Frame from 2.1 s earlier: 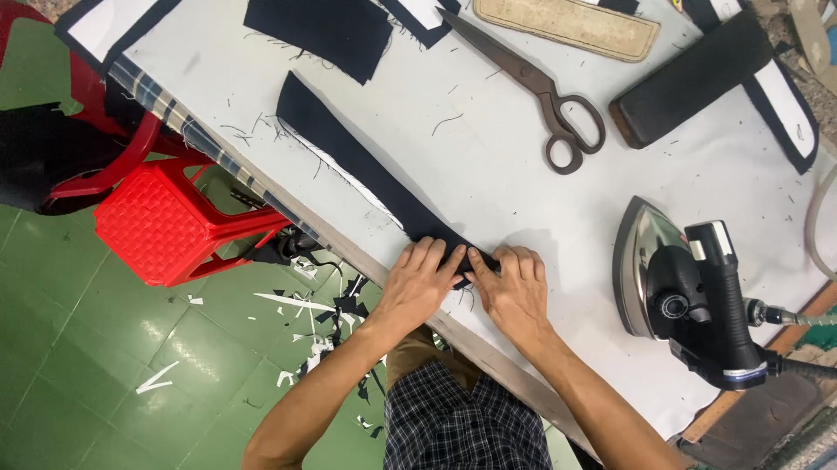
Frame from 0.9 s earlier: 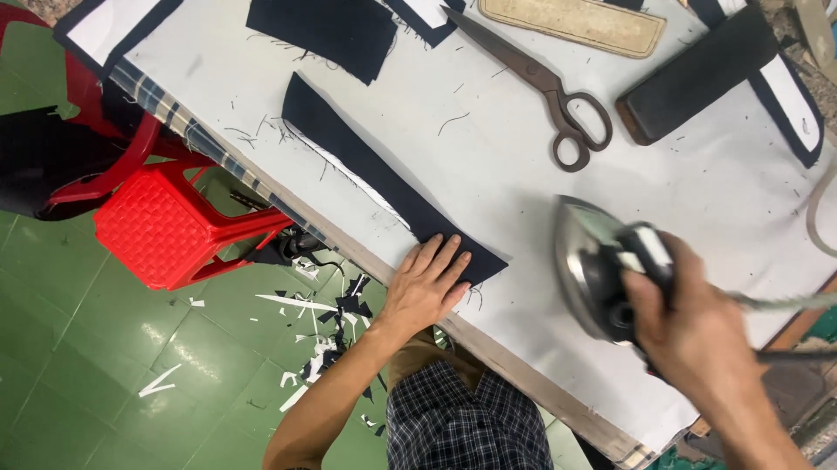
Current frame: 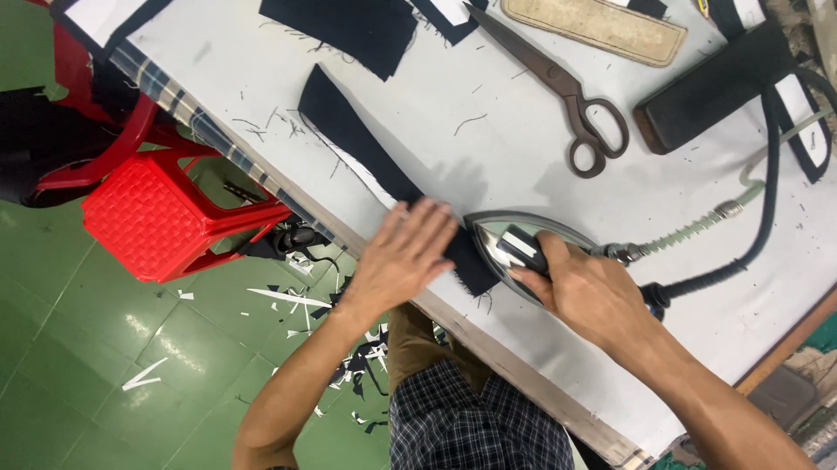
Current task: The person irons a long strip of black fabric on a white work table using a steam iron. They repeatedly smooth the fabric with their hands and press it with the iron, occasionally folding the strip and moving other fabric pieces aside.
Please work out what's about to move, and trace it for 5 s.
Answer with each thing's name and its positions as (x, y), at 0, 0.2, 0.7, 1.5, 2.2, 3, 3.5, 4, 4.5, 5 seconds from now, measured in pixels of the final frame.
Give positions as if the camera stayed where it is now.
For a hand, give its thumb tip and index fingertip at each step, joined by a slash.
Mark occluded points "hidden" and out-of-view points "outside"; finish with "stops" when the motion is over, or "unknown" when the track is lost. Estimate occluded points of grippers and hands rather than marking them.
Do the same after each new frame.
steam iron: (549, 264) (558, 280) (542, 259) (538, 265) (514, 244) (514, 258) (521, 255) (520, 253) (530, 257) (519, 234)
left hand: (460, 263)/(460, 219) (467, 278)/(466, 225) (456, 281)/(454, 231) (448, 277)/(436, 231) (364, 177)/(344, 142) (353, 167)/(331, 124) (376, 199)/(354, 158) (374, 204)/(351, 160) (436, 247)/(434, 198) (433, 250)/(428, 201)
right hand: (520, 277)/(543, 244) (532, 300)/(552, 267) (508, 279)/(534, 240) (530, 308)/(548, 249) (486, 254)/(504, 224) (487, 264)/(503, 215) (480, 258)/(503, 232) (483, 258)/(494, 212) (509, 270)/(519, 245) (494, 243)/(516, 214)

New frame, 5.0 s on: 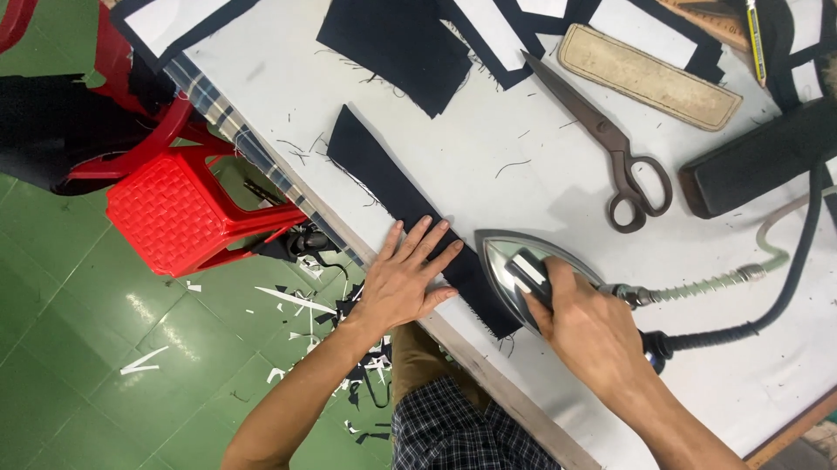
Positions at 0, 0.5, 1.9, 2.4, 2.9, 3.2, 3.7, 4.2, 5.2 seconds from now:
steam iron: (552, 287) (535, 282) (505, 260) (501, 251) (492, 248) (489, 252) (490, 249) (498, 248) (471, 220)
left hand: (460, 292)/(461, 241) (456, 292)/(449, 237) (434, 257)/(428, 207) (432, 256)/(425, 210) (219, 236)/(233, 233) (333, 239)/(333, 236) (148, 204)/(167, 177) (428, 265)/(419, 205) (412, 245)/(394, 196)
right hand: (527, 296)/(552, 268) (510, 297)/(533, 255) (479, 266)/(510, 242) (477, 265)/(508, 232) (465, 255)/(500, 232) (463, 261)/(496, 225) (473, 262)/(487, 216) (471, 261)/(487, 216) (448, 227)/(468, 196)

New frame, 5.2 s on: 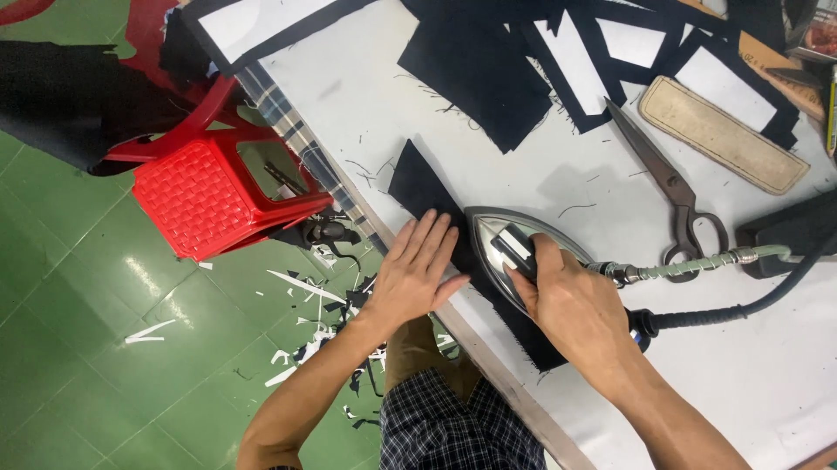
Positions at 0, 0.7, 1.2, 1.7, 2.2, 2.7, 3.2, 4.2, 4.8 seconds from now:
steam iron: (541, 268) (541, 269) (524, 249) (523, 250) (512, 233) (505, 225) (514, 233) (486, 202) (493, 214)
black rectangular block: (790, 236) (790, 236) (790, 236) (790, 236) (790, 236) (790, 236) (790, 236) (790, 236) (756, 293)
left hand: (472, 280)/(459, 229) (459, 259)/(452, 207) (452, 249)/(434, 200) (443, 243)/(430, 183) (442, 240)/(429, 182) (443, 227)/(424, 170) (438, 223)/(415, 163) (432, 253)/(387, 211) (427, 259)/(387, 228)
right hand: (518, 272)/(540, 242) (517, 271)/(542, 242) (495, 248)/(521, 221) (495, 249)/(522, 219) (478, 225)/(509, 197) (469, 217)/(499, 183) (472, 231)/(507, 195) (448, 211)/(482, 150) (704, 349)/(730, 347)

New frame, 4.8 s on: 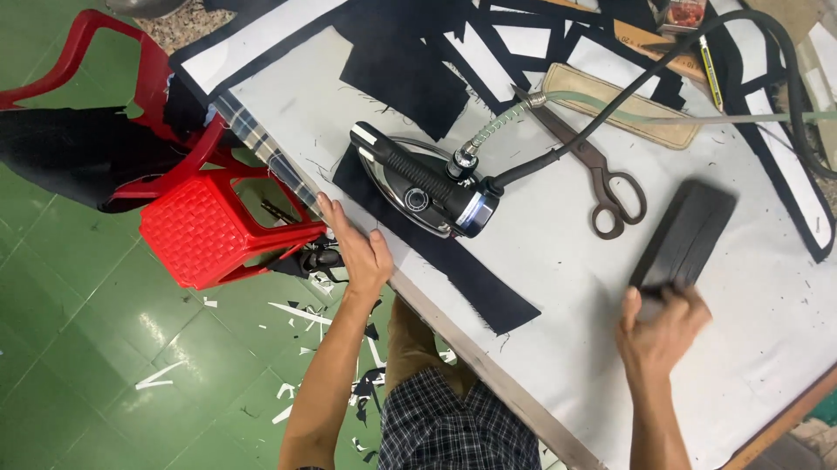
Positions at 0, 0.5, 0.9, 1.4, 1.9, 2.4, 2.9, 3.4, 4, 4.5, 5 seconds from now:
steam iron: (425, 185) (425, 185) (425, 185) (420, 177) (386, 150) (396, 165) (393, 165) (392, 166) (393, 164) (397, 159) (399, 157)
black rectangular block: (683, 242) (559, 286) (482, 284) (469, 269) (469, 269) (483, 285) (500, 294) (456, 298) (289, 234) (208, 117) (145, 19)
left hand: (373, 229)/(334, 202) (352, 226)/(317, 196) (341, 216)/(309, 178) (379, 202)/(351, 159) (379, 218)/(331, 179) (524, 330)/(532, 297) (523, 314)/(532, 298) (488, 340)/(505, 302) (257, 235)/(322, 217) (168, 109)/(247, 109) (106, 65)/(197, 34)
right hand: (634, 290)/(659, 287) (540, 323)/(572, 281) (454, 298)/(467, 268) (371, 169)/(404, 139) (333, 132)/(365, 114) (343, 150)/(373, 144) (338, 145)/(370, 144) (338, 146)/(370, 143) (338, 148)/(361, 120) (337, 150)/(367, 125) (338, 149)/(371, 130)

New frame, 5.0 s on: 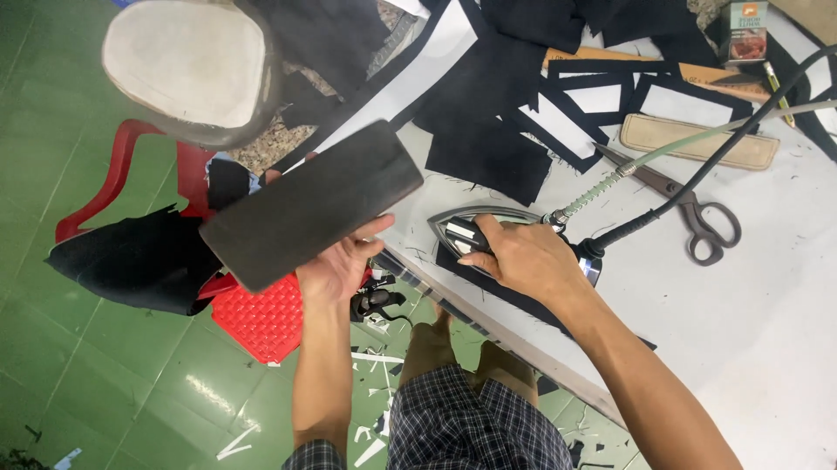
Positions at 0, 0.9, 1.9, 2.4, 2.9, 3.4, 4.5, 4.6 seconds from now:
steam iron: (510, 244) (510, 244) (640, 313) (660, 317) (625, 303) (595, 277) (568, 276) (594, 290)
black rectangular block: (311, 206) (346, 300) (502, 255) (466, 245) (455, 240) (399, 186) (452, 224) (478, 243)
left hand: (276, 249)/(336, 194) (315, 285)/(345, 251) (500, 274)/(531, 249) (434, 264)/(491, 237) (452, 268)/(478, 230) (411, 204)/(412, 171) (447, 256)/(444, 214) (475, 270)/(475, 230)
right hand: (465, 258)/(484, 228) (464, 254)/(475, 220) (603, 333)/(612, 310) (629, 334)/(648, 303) (582, 322)/(609, 298) (552, 289)/(580, 273) (530, 286)/(540, 268) (560, 306)/(566, 282)

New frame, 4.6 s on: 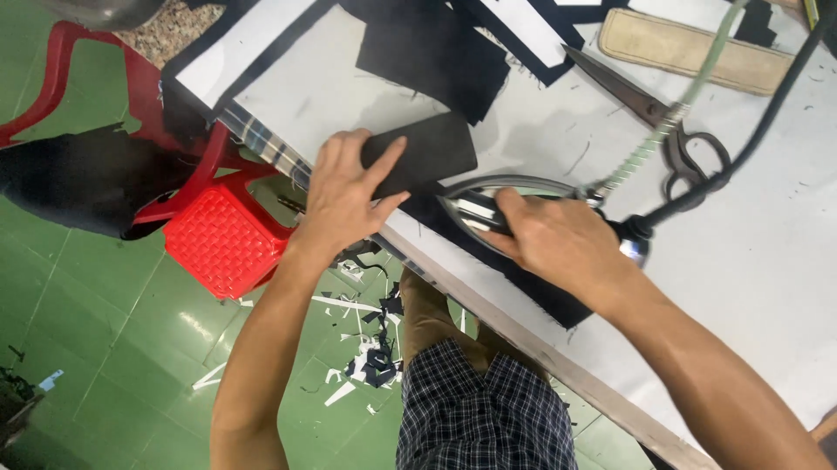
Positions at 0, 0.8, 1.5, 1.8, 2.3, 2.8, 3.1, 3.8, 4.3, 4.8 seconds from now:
steam iron: (536, 222) (715, 369) (704, 287) (682, 269) (719, 280) (631, 256) (608, 262) (568, 242) (544, 233) (518, 213)
black rectangular block: (408, 159) (591, 231) (629, 107) (629, 107) (568, 140) (382, 153) stops
left hand: (408, 195)/(404, 142) (566, 253)/(608, 220) (458, 216)/(448, 171) (489, 187)/(484, 133) (556, 175)/(588, 125) (448, 209)/(433, 165) (516, 293)/(508, 244) (507, 290)/(497, 245) (480, 262)/(458, 211) (474, 259)/(453, 212)
right hand: (493, 238)/(506, 212) (676, 386)/(699, 356) (679, 279)/(715, 244) (660, 252)/(702, 228) (721, 260)/(746, 236) (598, 252)/(624, 213) (572, 266)/(592, 233) (536, 245)/(555, 216) (509, 237)/(520, 192) (492, 220)/(511, 184)

